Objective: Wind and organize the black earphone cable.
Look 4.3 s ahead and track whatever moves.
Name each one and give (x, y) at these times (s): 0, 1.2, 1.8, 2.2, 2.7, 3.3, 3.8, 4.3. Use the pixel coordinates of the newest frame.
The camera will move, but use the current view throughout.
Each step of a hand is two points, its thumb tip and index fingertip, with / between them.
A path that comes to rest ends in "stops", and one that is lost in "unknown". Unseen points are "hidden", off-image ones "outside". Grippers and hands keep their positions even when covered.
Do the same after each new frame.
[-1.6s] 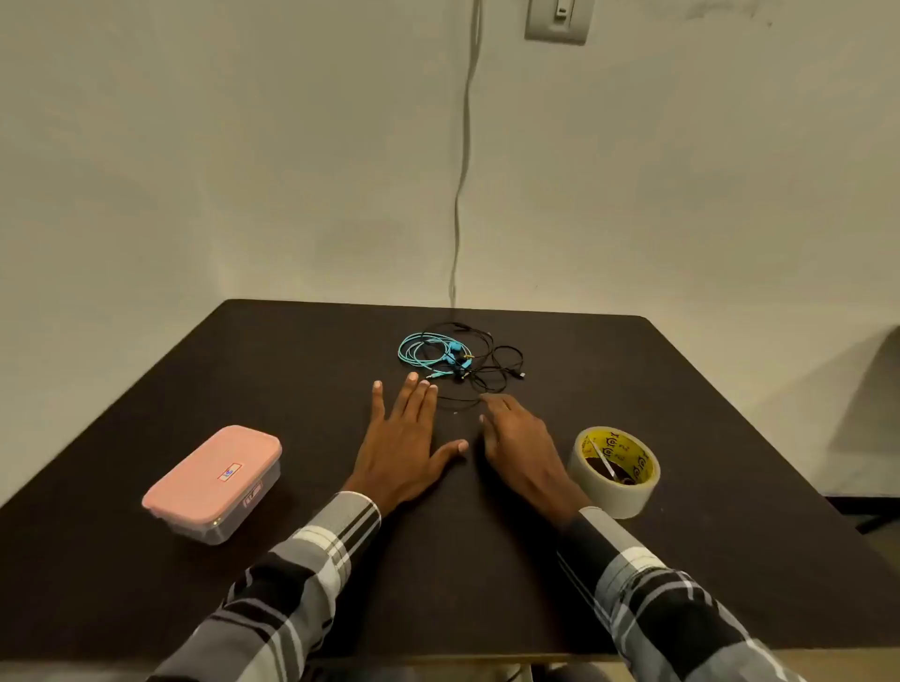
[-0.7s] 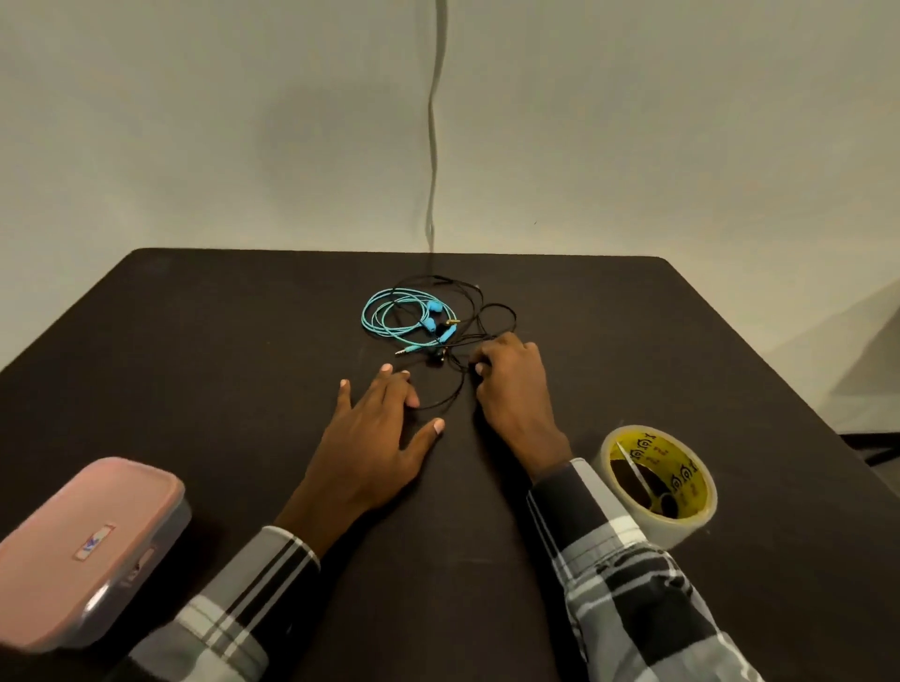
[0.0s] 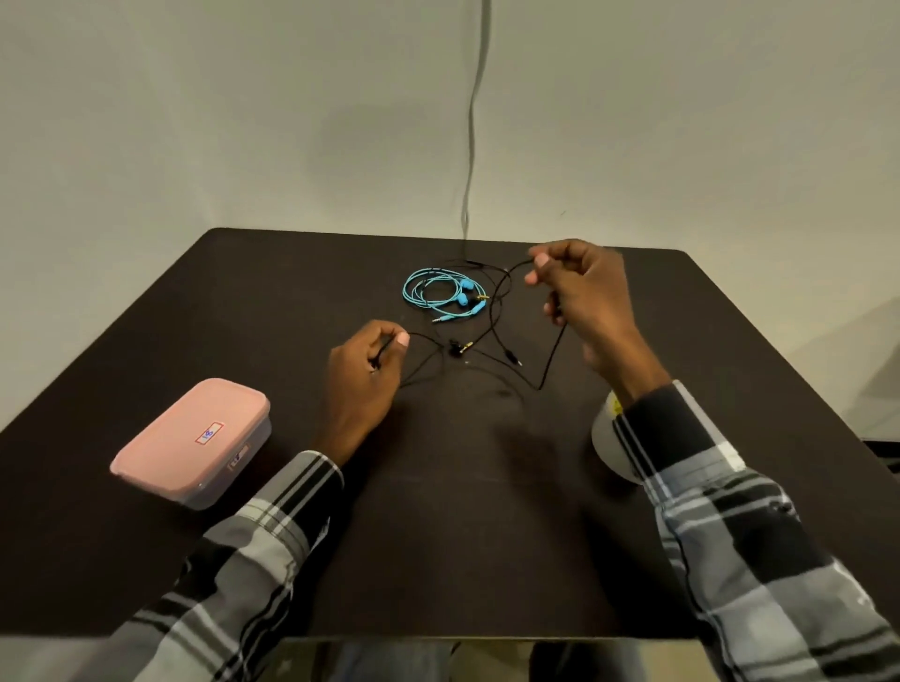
black wired earphones: (478, 337) (454, 347) (474, 332) (449, 313) (482, 331) (457, 317) (470, 324) (489, 300)
left hand: (405, 334)/(407, 338) (381, 286)/(385, 287) (465, 248)/(483, 278) (365, 231)/(380, 243) (481, 270)/(491, 285) (418, 210)/(436, 226) (511, 243)/(508, 255) (437, 212)/(436, 221)
right hand: (545, 257)/(533, 254) (501, 381)/(495, 365) (494, 268)/(487, 266) (535, 292)/(531, 304) (536, 295)/(520, 291) (546, 337)/(529, 327) (525, 267)/(514, 259) (562, 308)/(556, 287)

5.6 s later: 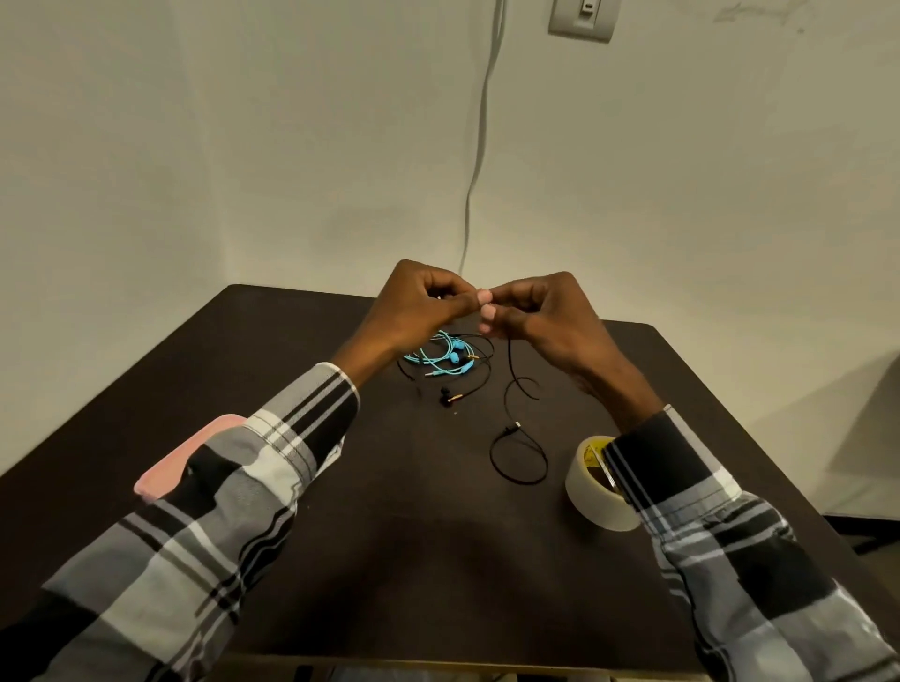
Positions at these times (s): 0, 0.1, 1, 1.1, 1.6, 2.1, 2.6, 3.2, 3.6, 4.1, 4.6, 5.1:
black wired earphones: (495, 368) (502, 367) (490, 377) (492, 370) (499, 356) (505, 363) (484, 381) (510, 356) (495, 394) (497, 392) (487, 401) (437, 383)
left hand: (488, 295)/(481, 306) (472, 285)/(465, 296) (466, 277)/(460, 290) (452, 276)/(449, 286) (448, 269)/(451, 284) (454, 276)/(457, 295) (469, 296)/(472, 308) (430, 313)/(438, 336) (466, 322)/(476, 341) (467, 335)/(478, 371) (445, 311)/(485, 345) (380, 266)/(436, 276)
right hand: (487, 308)/(479, 297) (511, 287)/(503, 284) (489, 274)/(480, 276) (512, 257)/(505, 262) (561, 236)/(551, 242) (520, 249)/(516, 253) (497, 274)/(485, 284) (542, 256)/(535, 262) (476, 323)/(463, 308) (489, 303)/(483, 308) (472, 328)/(456, 329) (444, 379)/(429, 382)

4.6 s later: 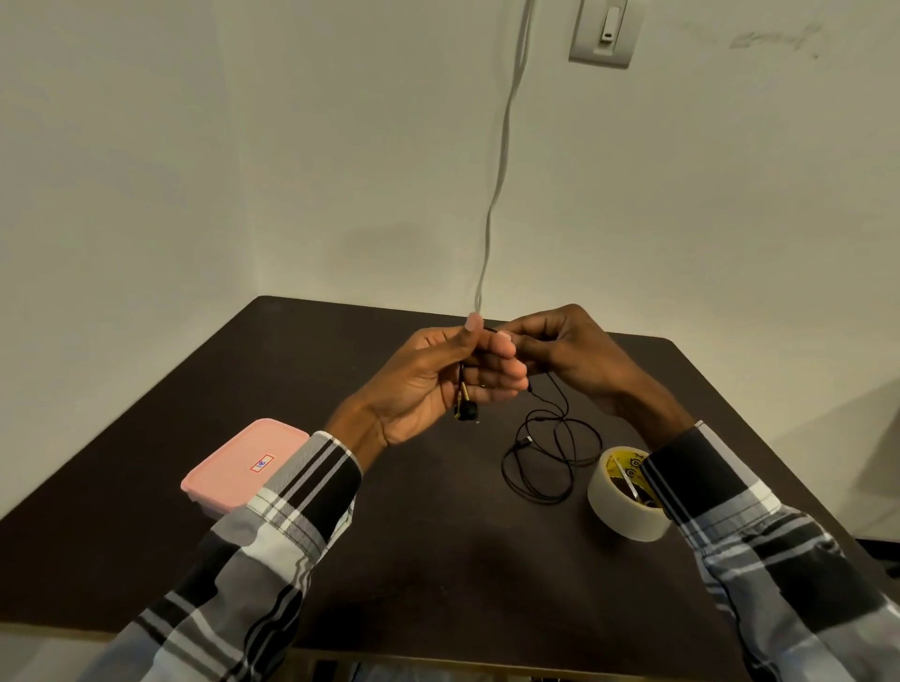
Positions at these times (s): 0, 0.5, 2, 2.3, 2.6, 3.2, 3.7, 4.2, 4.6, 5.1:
black wired earphones: (517, 408) (468, 390) (440, 379) (436, 395) (458, 409) (456, 412) (443, 362) (449, 388) (461, 399) (446, 358)
left hand: (480, 322)/(517, 354) (419, 279)/(471, 289) (439, 303)/(486, 326) (470, 342)/(485, 362) (491, 375)/(498, 403) (490, 363)/(514, 396) (450, 300)/(484, 311) (481, 345)/(500, 360) (486, 338)/(525, 367) (450, 293)/(485, 305)
right hand: (502, 338)/(486, 339) (473, 387)/(458, 390) (455, 380)/(440, 394) (461, 416)/(475, 445) (506, 366)/(508, 379) (494, 307)/(502, 318) (454, 420)/(449, 436) (513, 336)/(517, 355) (480, 309)/(491, 329) (462, 404)/(454, 420)

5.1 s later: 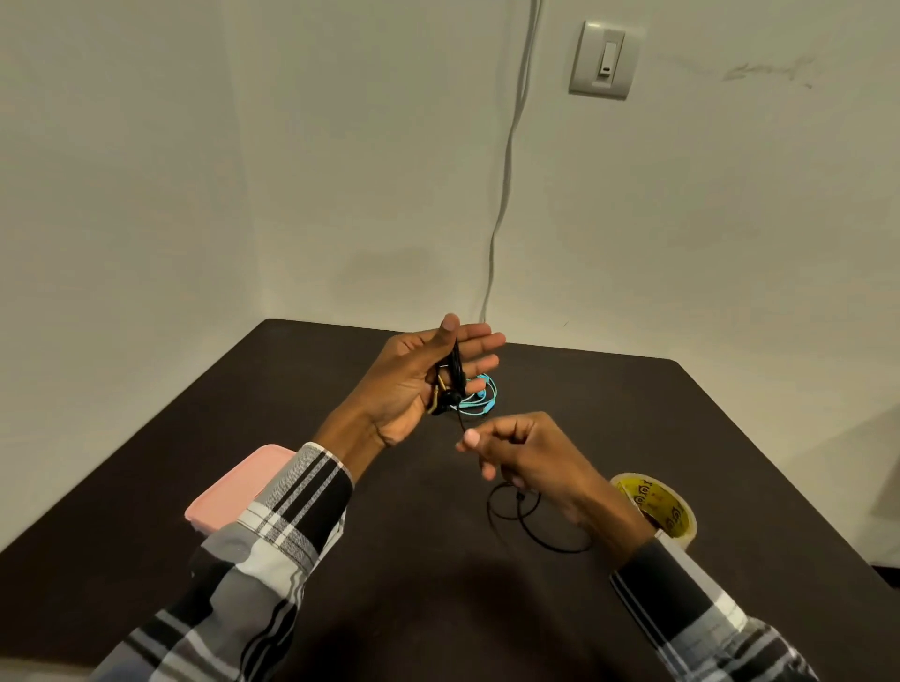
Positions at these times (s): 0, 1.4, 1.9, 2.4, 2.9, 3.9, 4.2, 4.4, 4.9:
black wired earphones: (451, 385) (442, 390) (466, 432) (472, 426) (443, 417) (456, 395) (448, 401) (464, 422) (475, 448)
left hand: (455, 322)/(489, 333) (446, 329)/(478, 336) (492, 396)/(507, 415) (482, 372)/(524, 391) (482, 369)/(485, 393) (456, 341)/(496, 350) (461, 355)/(484, 363) (487, 379)/(502, 395) (492, 374)/(490, 447)
right hand: (467, 431)/(459, 447) (472, 440)/(462, 455) (528, 354)/(526, 373) (500, 377)/(493, 388) (483, 462)/(486, 482) (476, 419)/(467, 429) (479, 456)/(480, 457) (489, 418)/(475, 407) (487, 417)/(482, 412)

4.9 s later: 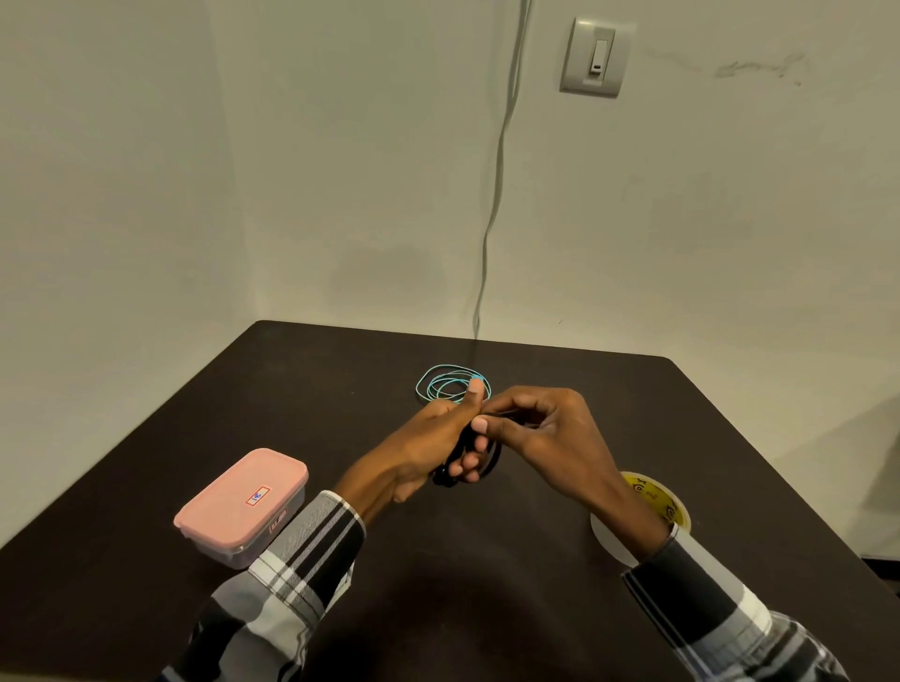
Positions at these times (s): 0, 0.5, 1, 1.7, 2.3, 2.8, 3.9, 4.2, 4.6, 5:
black wired earphones: (467, 450) (473, 446) (463, 434) (474, 438) (490, 447) (505, 440) (513, 441) (503, 433) (491, 445) (500, 454)
left hand: (484, 374)/(483, 448) (485, 373)/(480, 431) (480, 371)/(494, 399) (490, 375)/(513, 408) (494, 366)/(523, 433) (511, 393)/(519, 408) (488, 428)/(497, 402) (486, 404)/(494, 413) (494, 418)/(503, 423) (498, 436)/(505, 426)
right hand: (479, 418)/(474, 413) (495, 412)/(486, 403) (481, 436)/(472, 423) (480, 425)/(473, 414) (494, 413)/(488, 406) (515, 402)/(508, 397) (509, 398)/(501, 417) (507, 429)/(497, 417) (493, 451)/(499, 423) (522, 417)/(511, 414)

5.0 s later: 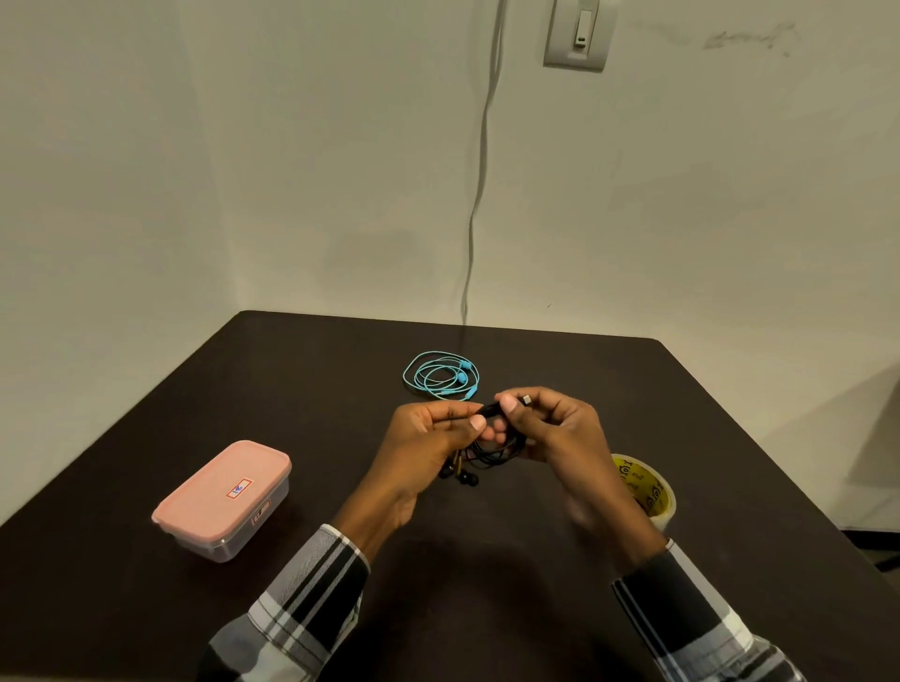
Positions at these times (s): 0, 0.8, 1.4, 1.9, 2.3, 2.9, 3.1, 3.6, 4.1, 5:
black wired earphones: (485, 440) (482, 426) (483, 454) (481, 480) (462, 497) (455, 494) (450, 492) (449, 483) (451, 445) (466, 486)
left hand: (483, 423)/(490, 412) (498, 450)/(512, 413) (456, 414)/(450, 407) (459, 465)/(452, 458) (442, 480)/(437, 481) (440, 468)/(439, 467) (443, 470)/(441, 470) (448, 484)/(444, 477) (457, 449)/(454, 442) (445, 459)/(457, 462)
right hand: (506, 402)/(496, 400) (491, 421)/(486, 397) (484, 425)/(469, 411) (474, 459)/(465, 447) (465, 481)/(468, 475) (453, 471)/(454, 462) (446, 483)/(449, 472) (456, 479)/(446, 462) (471, 433)/(457, 419) (473, 465)/(466, 453)

